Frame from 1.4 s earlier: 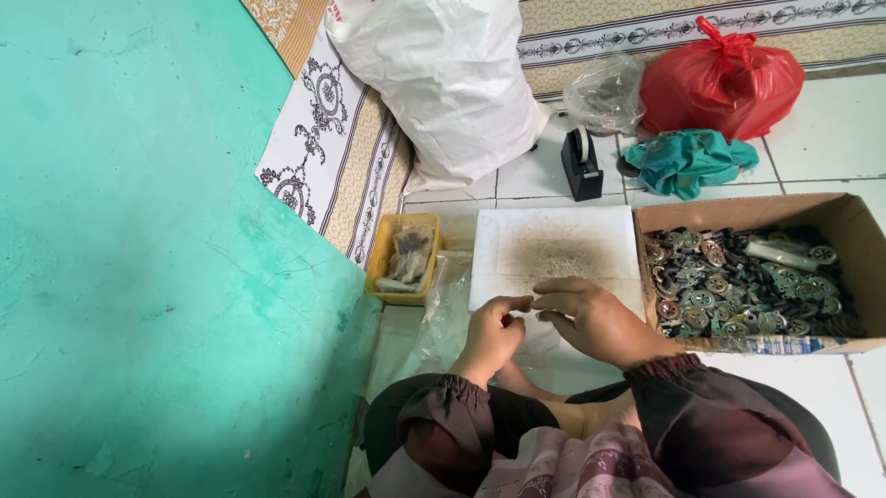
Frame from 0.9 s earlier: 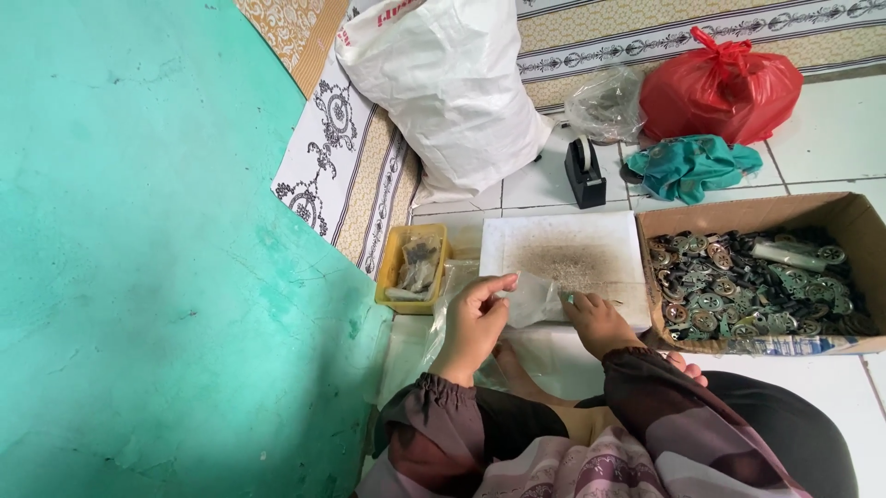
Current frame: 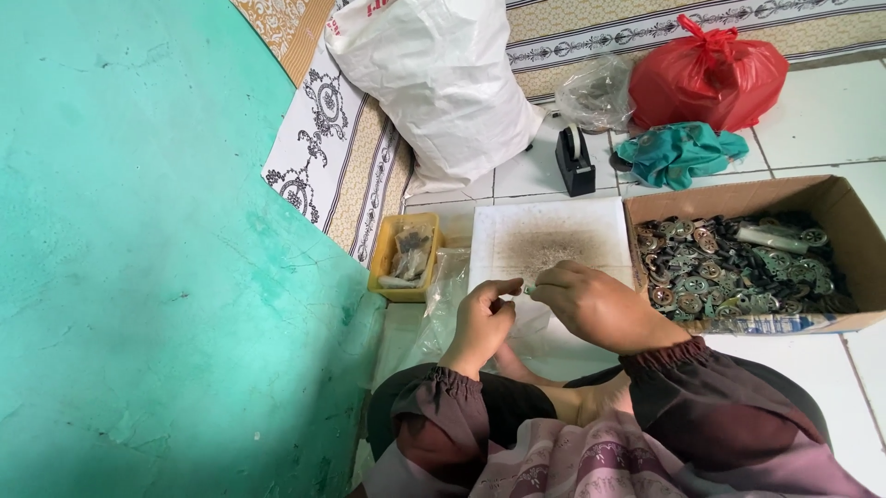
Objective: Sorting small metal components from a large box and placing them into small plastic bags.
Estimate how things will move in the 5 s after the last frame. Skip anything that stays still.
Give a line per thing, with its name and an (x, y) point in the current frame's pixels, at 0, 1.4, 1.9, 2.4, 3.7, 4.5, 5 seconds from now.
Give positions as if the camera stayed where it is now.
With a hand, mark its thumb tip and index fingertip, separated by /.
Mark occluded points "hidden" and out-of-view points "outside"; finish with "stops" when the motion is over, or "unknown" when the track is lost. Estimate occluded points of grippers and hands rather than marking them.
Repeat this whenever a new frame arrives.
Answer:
small clear plastic bag: (527, 324) (537, 363) (561, 276) (542, 276) stops
left hand: (509, 308)/(521, 285) (502, 339)/(508, 331) (531, 268)/(531, 264) (529, 301)/(531, 302) (541, 289)/(536, 262) (536, 287)/(531, 268) (519, 324)/(528, 312)
right hand: (550, 290)/(542, 296) (577, 343)/(574, 329) (594, 261)/(589, 264) (571, 300)/(569, 293) (550, 290)/(551, 263) (554, 287)/(555, 264) (594, 318)/(586, 301)

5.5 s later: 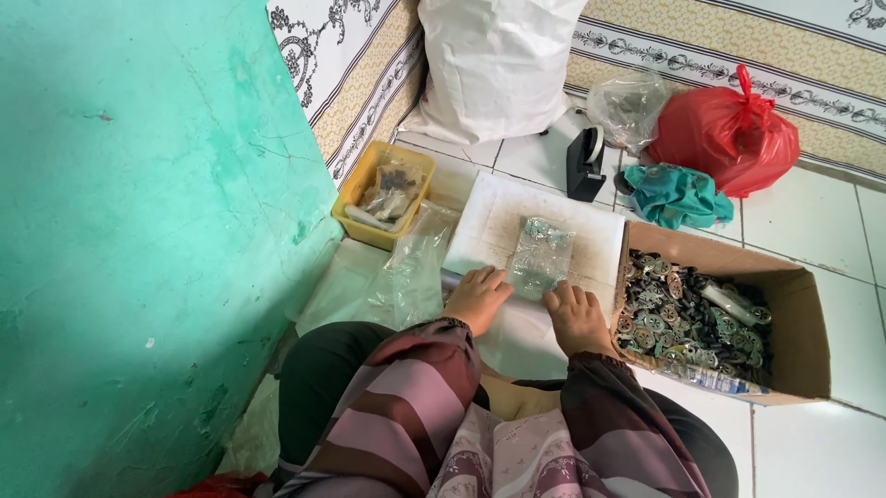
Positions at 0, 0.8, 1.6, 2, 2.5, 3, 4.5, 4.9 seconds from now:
left hand: (494, 298)/(505, 292) (494, 295)/(506, 292) (514, 290)/(509, 295) (512, 289)/(514, 284) (544, 313)/(543, 296) (526, 305)/(536, 297) (533, 301)/(530, 298) (536, 285)/(533, 285)
right hand: (555, 303)/(551, 297) (547, 319)/(548, 303) (547, 314)/(548, 308) (568, 294)/(569, 307) (575, 294)/(575, 314) (547, 311)/(558, 298) (556, 303)/(565, 292) (564, 309)/(563, 296)

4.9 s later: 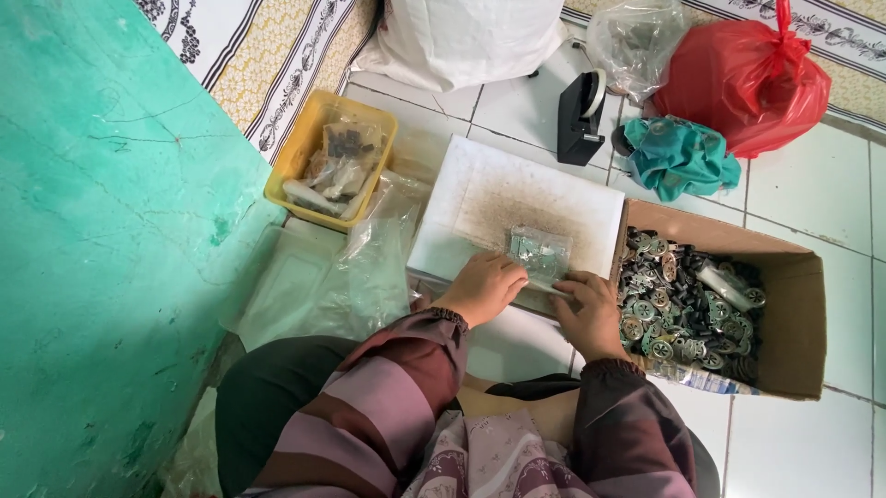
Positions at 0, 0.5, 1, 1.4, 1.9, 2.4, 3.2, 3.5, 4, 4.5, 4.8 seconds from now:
left hand: (527, 279)/(523, 276) (515, 266)/(531, 248) (525, 312)/(535, 267) (523, 315)/(534, 269) (521, 315)/(536, 269) (519, 317)/(535, 270) (529, 311)/(535, 274) stops
right hand: (556, 300)/(555, 286) (558, 281)/(577, 265) (557, 276)/(560, 268) (559, 277)/(561, 268) (570, 279)/(566, 263) (559, 280)/(558, 269) (598, 148)/(600, 155) (604, 144)/(602, 149) (602, 161)/(600, 165) (598, 171)/(598, 179) (597, 170)/(599, 181)

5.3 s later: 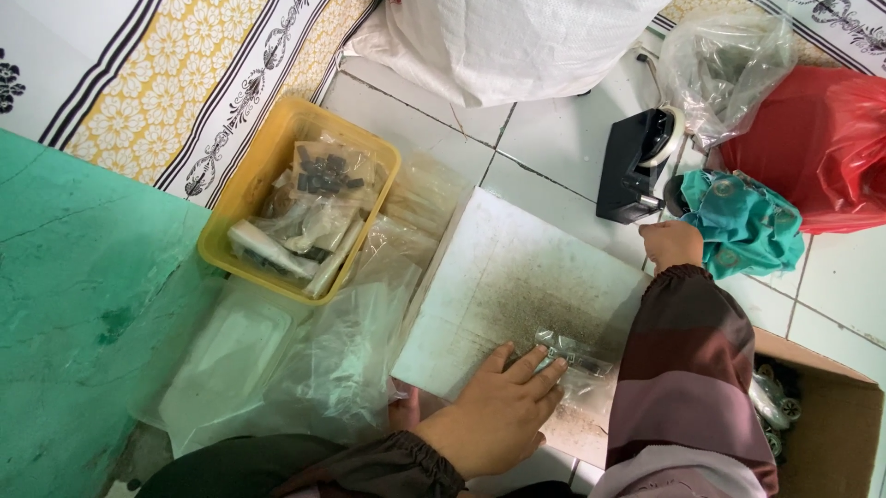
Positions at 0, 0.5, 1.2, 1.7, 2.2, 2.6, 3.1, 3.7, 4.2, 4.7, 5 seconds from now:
small clear plastic bag: (576, 368) (580, 379) (582, 360) (583, 360) (586, 352) (604, 371) (604, 371) (604, 371) (604, 371) (603, 357) (592, 343)
strip of clear tape: (649, 219) (661, 342) (597, 359) hidden hidden hidden hidden hidden hidden hidden hidden
left hand: (542, 439)/(560, 388) (544, 419)/(560, 383) (550, 408)/(561, 384) (548, 406)/(558, 385) (549, 406)/(558, 384) (545, 467)/(527, 461) outside outside (541, 481)/(513, 453) (589, 434)/(618, 398) (566, 414)/(592, 371)
right hand: (646, 230)/(649, 245) (661, 362)/(654, 362) (600, 368)/(599, 366) (584, 361)/(613, 355) (580, 369)/(605, 336) (614, 402)/(663, 376) (577, 455)/(607, 428) (565, 470)/(574, 441) (558, 474)/(572, 442) (576, 407)/(618, 374) (555, 400)/(599, 354)

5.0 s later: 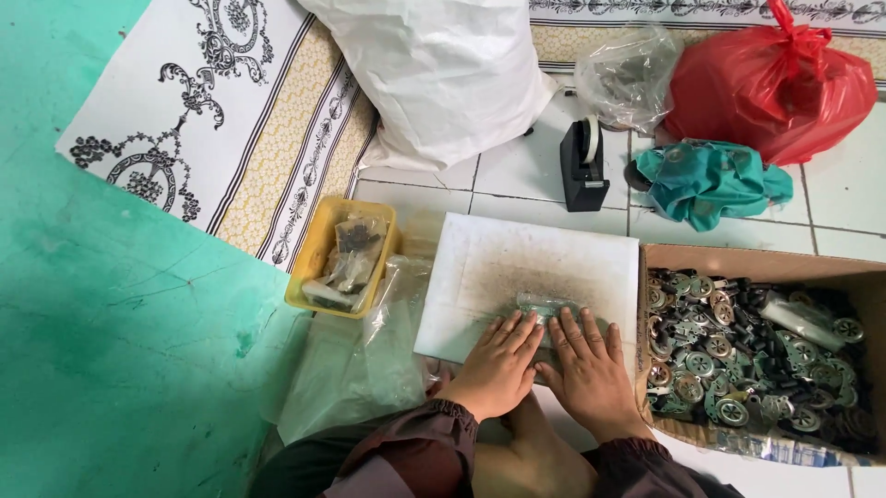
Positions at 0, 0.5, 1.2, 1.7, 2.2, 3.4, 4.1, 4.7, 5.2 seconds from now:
small clear plastic bag: (547, 313) (545, 317) (529, 358) (413, 317) (340, 251) stops
left hand: (532, 368)/(538, 328) (522, 354)/(533, 334) (501, 388)/(492, 339) (377, 324)/(371, 304) (286, 273)/(281, 267) (537, 475)/(532, 453) (533, 464)/(529, 459) (535, 450)/(522, 449) (538, 454)/(518, 450)
right hand: (538, 369)/(557, 320) (557, 354)/(565, 332) (556, 373)/(548, 363) (426, 334)/(432, 310) (353, 270)/(369, 232) (575, 435)/(577, 411) stops

